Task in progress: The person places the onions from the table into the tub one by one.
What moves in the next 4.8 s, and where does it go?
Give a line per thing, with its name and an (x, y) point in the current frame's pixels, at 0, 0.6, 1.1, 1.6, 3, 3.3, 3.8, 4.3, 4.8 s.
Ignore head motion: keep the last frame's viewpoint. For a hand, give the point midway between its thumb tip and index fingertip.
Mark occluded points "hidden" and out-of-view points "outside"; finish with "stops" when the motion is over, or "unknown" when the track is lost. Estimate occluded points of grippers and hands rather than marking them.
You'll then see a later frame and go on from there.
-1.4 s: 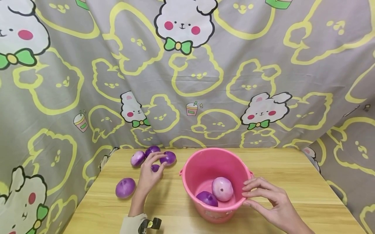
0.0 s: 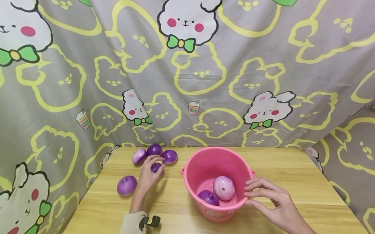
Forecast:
purple onion: (155, 168) (155, 168) (155, 170) (155, 170) (154, 164) (153, 163) (152, 159) (152, 158) (152, 156)
left hand: (164, 164) (162, 167) (161, 169) (160, 170) (159, 163) (158, 161) (158, 157) stops

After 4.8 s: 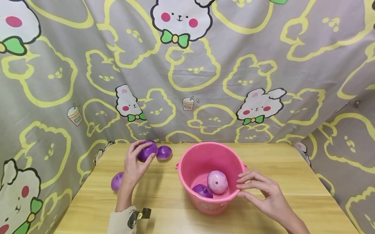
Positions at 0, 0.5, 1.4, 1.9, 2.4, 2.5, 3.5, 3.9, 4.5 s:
purple onion: (146, 151) (147, 151) (150, 149) (154, 150) (156, 150) (156, 150) (167, 154) (170, 155) (177, 157)
left hand: (153, 151) (152, 149) (156, 150) (160, 151) (162, 153) (162, 153) (172, 156) (175, 158) (183, 160)

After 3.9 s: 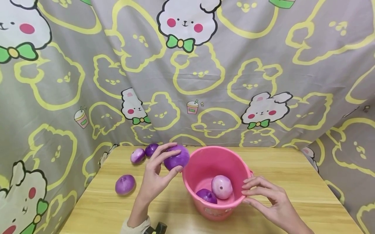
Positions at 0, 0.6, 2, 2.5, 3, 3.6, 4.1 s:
purple onion: (176, 158) (183, 160) (196, 165) (197, 166) (205, 180) stops
left hand: (180, 161) (188, 163) (201, 169) (203, 171) (200, 169) (187, 162) (176, 158)

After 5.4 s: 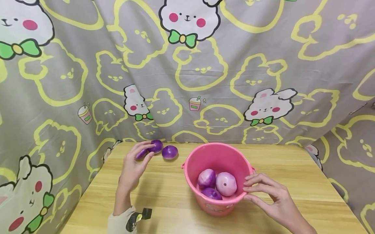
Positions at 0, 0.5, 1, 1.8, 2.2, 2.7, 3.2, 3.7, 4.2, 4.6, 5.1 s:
purple onion: (128, 180) (128, 180) (128, 180) (128, 180) (128, 180) (128, 180) (129, 179) (129, 179) (130, 178) (131, 176) (132, 169)
left hand: (153, 151) (149, 154) (142, 156) (135, 163) (134, 168) (134, 173) (134, 177) (135, 177) (137, 175) (138, 173) (138, 167)

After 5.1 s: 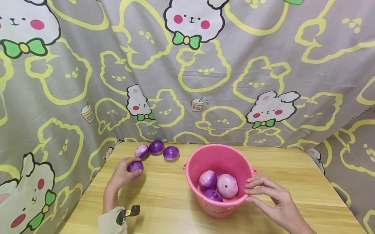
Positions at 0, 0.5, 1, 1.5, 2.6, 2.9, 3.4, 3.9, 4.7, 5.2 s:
purple onion: (134, 169) (137, 163) (138, 160) (139, 156) (139, 153) (139, 152) (142, 150) (145, 150) (152, 150) (158, 150)
left hand: (140, 167) (141, 161) (143, 158) (144, 154) (144, 151) (145, 150) (147, 149) (149, 149) (157, 150) (162, 151)

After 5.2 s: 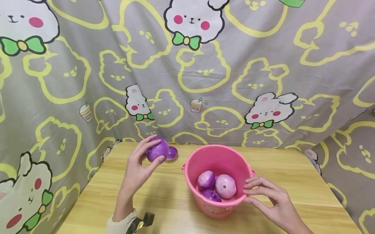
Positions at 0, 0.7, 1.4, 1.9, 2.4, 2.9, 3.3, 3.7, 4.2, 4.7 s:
purple onion: (157, 150) (164, 151) (174, 154) (180, 155) (184, 158) (191, 160) (195, 160) (199, 160) (202, 160) (208, 165)
left hand: (162, 151) (168, 153) (178, 156) (185, 158) (189, 161) (196, 163) (201, 163) (205, 164) (207, 165) (215, 169)

